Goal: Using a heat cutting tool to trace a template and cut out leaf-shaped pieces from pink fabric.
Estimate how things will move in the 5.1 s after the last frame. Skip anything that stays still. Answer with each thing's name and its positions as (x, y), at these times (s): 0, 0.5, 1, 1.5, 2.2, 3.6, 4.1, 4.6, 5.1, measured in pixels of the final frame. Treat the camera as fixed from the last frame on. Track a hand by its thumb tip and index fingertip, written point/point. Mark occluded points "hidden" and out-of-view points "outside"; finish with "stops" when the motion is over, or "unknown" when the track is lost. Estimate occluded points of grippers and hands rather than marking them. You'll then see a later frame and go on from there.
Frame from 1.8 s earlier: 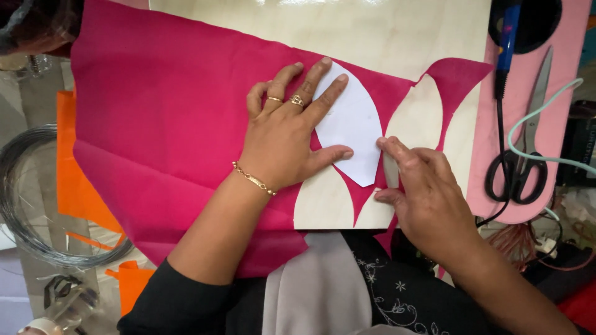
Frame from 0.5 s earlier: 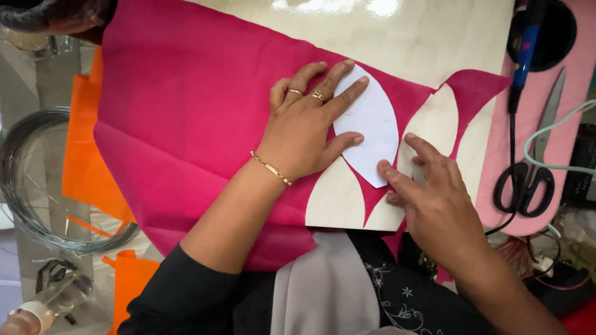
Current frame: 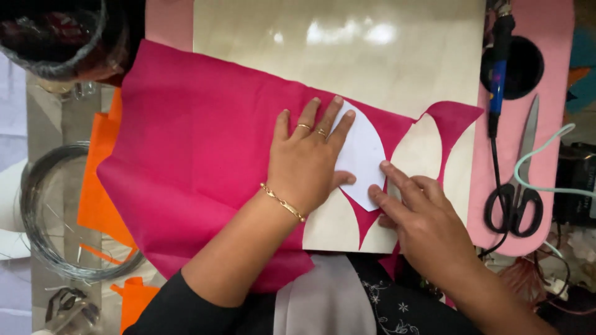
blue and black soldering iron: (499, 65) (499, 65) (512, 65) (533, 57) (463, 151) (417, 117) (420, 121) (427, 126) (435, 131)
left hand: (350, 179)/(350, 113) (351, 198)/(343, 113) (354, 197)/(342, 113) (357, 172)/(345, 110) stops
right hand: (386, 213)/(374, 190) (384, 214)/(374, 189) (530, 100)/(514, 66) (523, 69)/(528, 51) (416, 138)/(437, 128) (384, 125)/(397, 114) (389, 128)/(405, 121) (396, 132)/(415, 127) (406, 137)/(420, 128)

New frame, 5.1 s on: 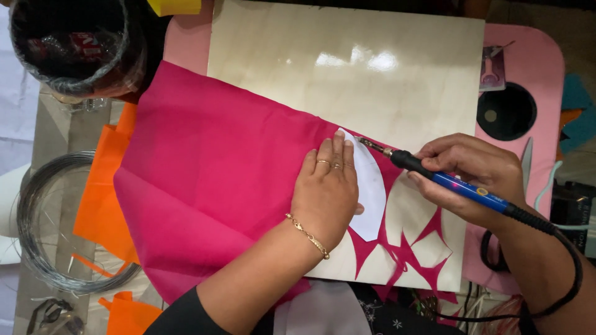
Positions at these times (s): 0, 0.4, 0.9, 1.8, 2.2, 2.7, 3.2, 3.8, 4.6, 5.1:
blue and black soldering iron: (440, 179) (443, 181) (448, 186) (461, 205) (463, 211) (466, 223) (469, 233) (469, 246) (462, 262) (456, 274)
left hand: (359, 206)/(348, 142) (361, 207)/(350, 143) (359, 205)/(351, 143) (360, 206)/(354, 140) (360, 206)/(355, 141) (360, 206)/(355, 142) (362, 208)/(370, 145) (363, 207)/(376, 152) stops
right hand: (411, 178)/(425, 172) (413, 180)/(427, 174) (422, 185)/(434, 177) (436, 203)/(449, 192) (436, 208)/(452, 199) (438, 220)/(455, 210) (439, 227)/(456, 219) (441, 240)/(459, 232) (437, 249)/(454, 246) (432, 261)/(451, 259)

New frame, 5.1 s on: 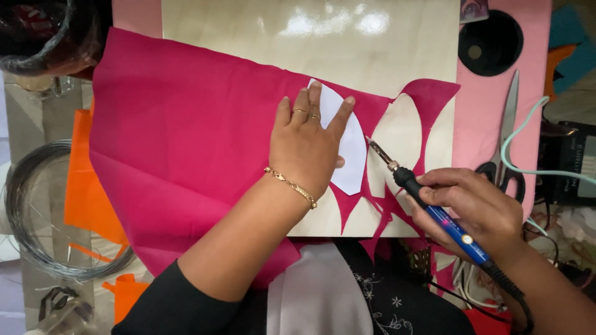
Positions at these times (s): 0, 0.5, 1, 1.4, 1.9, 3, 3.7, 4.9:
blue and black soldering iron: (432, 210) (428, 216) (423, 225) (413, 231) (408, 241) (467, 199) (406, 78) (406, 265)
pink fabric offcut with leaf-shaped holes: (429, 99) (429, 99) (429, 99) (429, 99) (429, 99) (429, 99) (383, 102) (441, 105)
left hand: (342, 162)/(350, 101) (354, 174)/(351, 102) (356, 174)/(350, 101) (355, 175)/(349, 101) (353, 175)/(348, 102) (352, 175)/(339, 95) (351, 172)/(323, 92) (352, 184)/(349, 112)
right hand: (408, 201)/(426, 196) (406, 207)/(422, 204) (402, 213)/(417, 209) (392, 217)/(410, 219) (390, 222)/(405, 227) (438, 173)/(447, 183) (360, 101)/(395, 68) (386, 238)/(404, 248)

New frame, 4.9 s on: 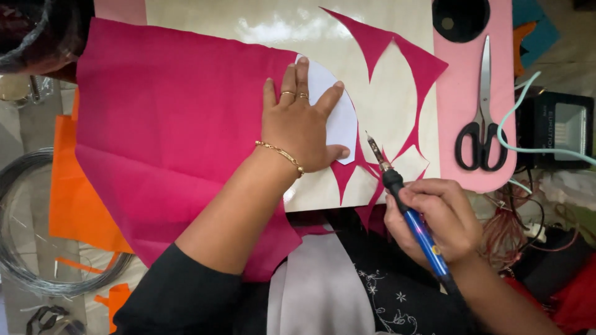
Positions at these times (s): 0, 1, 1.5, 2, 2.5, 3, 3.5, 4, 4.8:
blue and black soldering iron: (410, 214) (390, 209) (385, 204) (378, 204) (373, 207) (371, 213) (370, 220) (368, 229) (367, 245)
right hand: (388, 192)/(407, 197) (372, 187)/(388, 193) (370, 181)/(384, 187) (363, 183)/(377, 187) (357, 186)/(371, 190) (356, 190)/(369, 194) (357, 196)/(367, 201) (354, 207)/(366, 212) (354, 224)/(363, 228)

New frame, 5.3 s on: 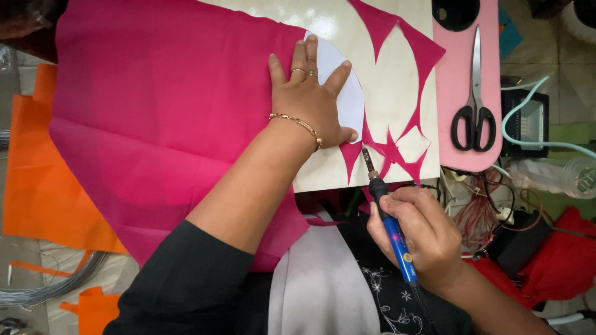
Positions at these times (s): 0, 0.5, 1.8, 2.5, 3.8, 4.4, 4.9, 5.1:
blue and black soldering iron: (389, 221) (398, 225) (418, 137) (491, 144) (449, 115) (453, 109) stops
right hand: (375, 201)/(386, 204) (381, 209)/(395, 206) (372, 144)/(410, 127) (455, 142)/(465, 143) (419, 126)/(425, 120) (424, 118)/(430, 112) stops

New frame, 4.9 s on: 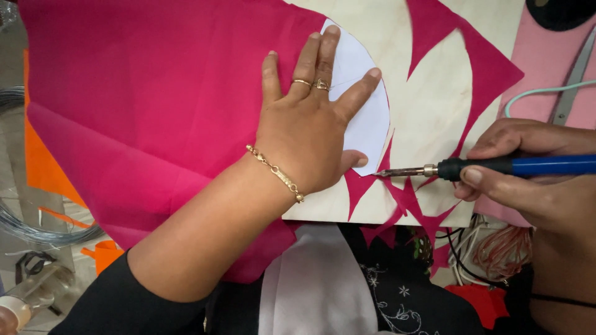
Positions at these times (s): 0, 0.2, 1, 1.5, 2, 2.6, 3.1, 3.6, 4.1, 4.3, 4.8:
blue and black soldering iron: (503, 167) (505, 166) (531, 188) (541, 225) (451, 180) (438, 185) (482, 214) (511, 238) (494, 201) (492, 198) (488, 197)
left hand: (363, 161)/(376, 72) (364, 160)/(376, 72) (364, 162)/(374, 72) (364, 162)/(371, 70) (361, 163)/(370, 69) (360, 164)/(370, 70) (360, 165)/(370, 73) (354, 168)/(369, 74) (353, 165)/(369, 73) stops
right hand: (458, 166)/(468, 165) (460, 167)/(470, 161) (486, 185)/(498, 173) (497, 203)/(514, 191) (364, 190)/(440, 164) (358, 195)/(426, 173) (456, 198)/(472, 181) (468, 229)/(483, 210) (451, 199)/(465, 188) (450, 197)/(464, 186) (445, 194)/(464, 193)

